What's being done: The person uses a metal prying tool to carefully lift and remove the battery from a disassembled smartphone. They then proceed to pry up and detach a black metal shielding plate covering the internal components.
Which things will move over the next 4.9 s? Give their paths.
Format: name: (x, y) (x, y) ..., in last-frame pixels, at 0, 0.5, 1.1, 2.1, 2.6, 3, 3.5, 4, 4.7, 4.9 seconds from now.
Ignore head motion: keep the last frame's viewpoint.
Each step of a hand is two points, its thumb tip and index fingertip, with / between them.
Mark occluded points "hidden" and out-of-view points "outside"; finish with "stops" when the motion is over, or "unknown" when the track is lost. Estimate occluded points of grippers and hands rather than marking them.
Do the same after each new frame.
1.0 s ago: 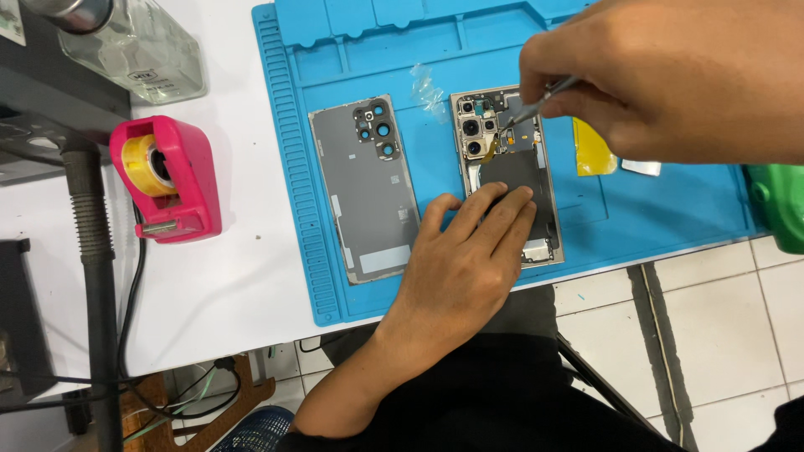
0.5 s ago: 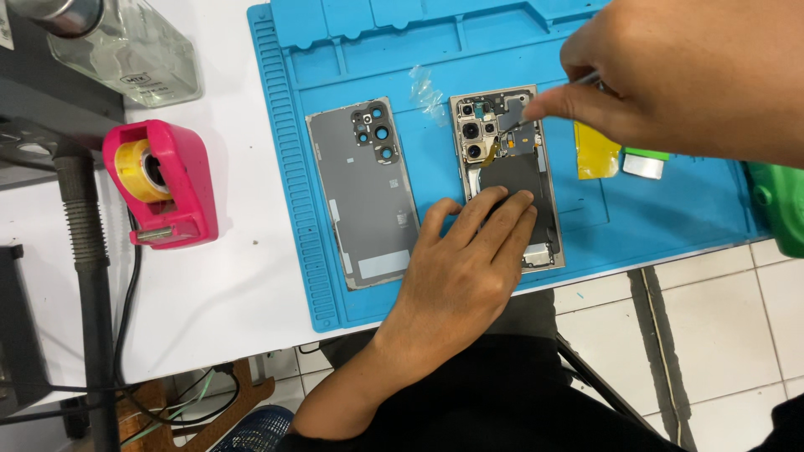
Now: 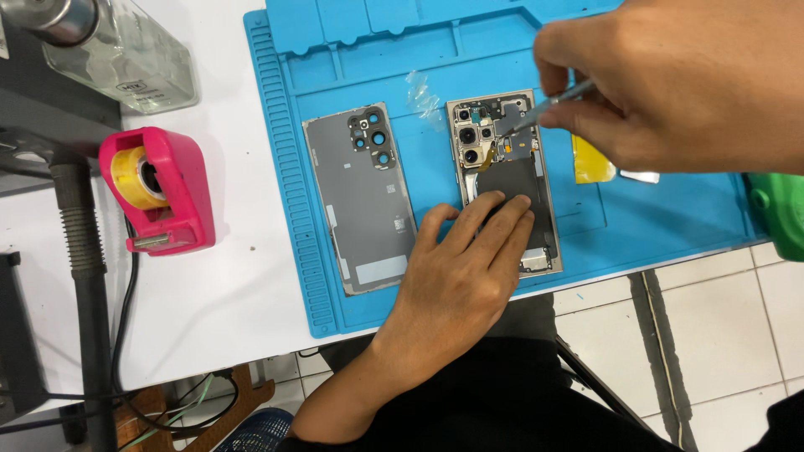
silver precision screwdriver: (555, 102) (558, 100) (561, 104) (639, 180) (658, 235) (694, 218) (663, 233) (648, 87) (618, 74) (614, 72)
left hand: (507, 237)/(526, 212) (509, 235)/(527, 213) (510, 239)/(528, 213) (533, 245)/(531, 225) (535, 264)/(530, 256) (498, 257)/(496, 252) (473, 251)/(477, 247) (531, 266)/(521, 214) (536, 271)/(529, 237) (534, 269)/(527, 238)
right hand: (546, 119)/(590, 95) (549, 126)/(568, 78) (542, 138)/(568, 76) (613, 187)/(622, 187) (632, 262)/(626, 212) (687, 241)/(680, 193) (660, 271)/(637, 220) (646, 99)/(644, 83) (610, 84)/(606, 79) (591, 82)/(606, 70)

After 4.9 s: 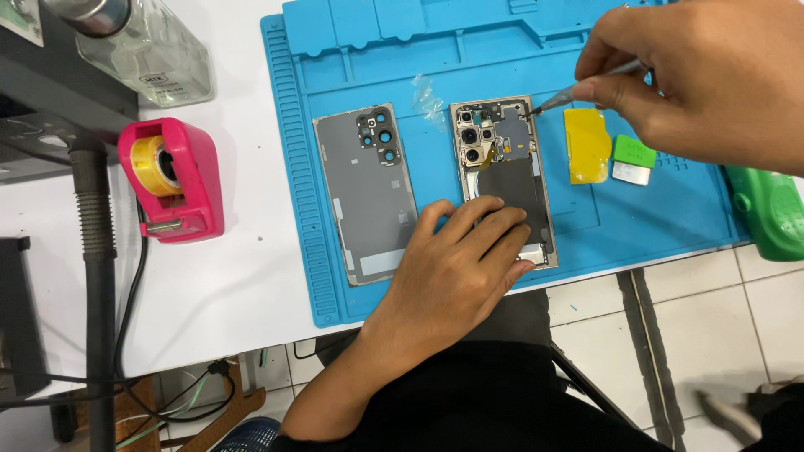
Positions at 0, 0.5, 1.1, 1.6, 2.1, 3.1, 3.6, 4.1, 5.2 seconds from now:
silver precision screwdriver: (605, 79) (597, 73) (594, 76) (593, 77) (594, 80) (653, 117) (615, 139) stops
left hand: (531, 259)/(525, 230) (526, 259)/(525, 233) (527, 260)/(527, 233) (526, 260)/(527, 232) (527, 262)/(528, 232) (524, 251)/(524, 228) (531, 249)/(528, 235) (530, 247)/(529, 242) (429, 213)/(355, 180)
right hand: (585, 87)/(599, 77) (573, 91)/(610, 78) (570, 103)/(608, 77) (573, 114)/(587, 68) (564, 109)/(614, 92) (646, 125)/(650, 97) (630, 158)/(639, 150) (689, 254)/(692, 247) (679, 268)/(681, 261)

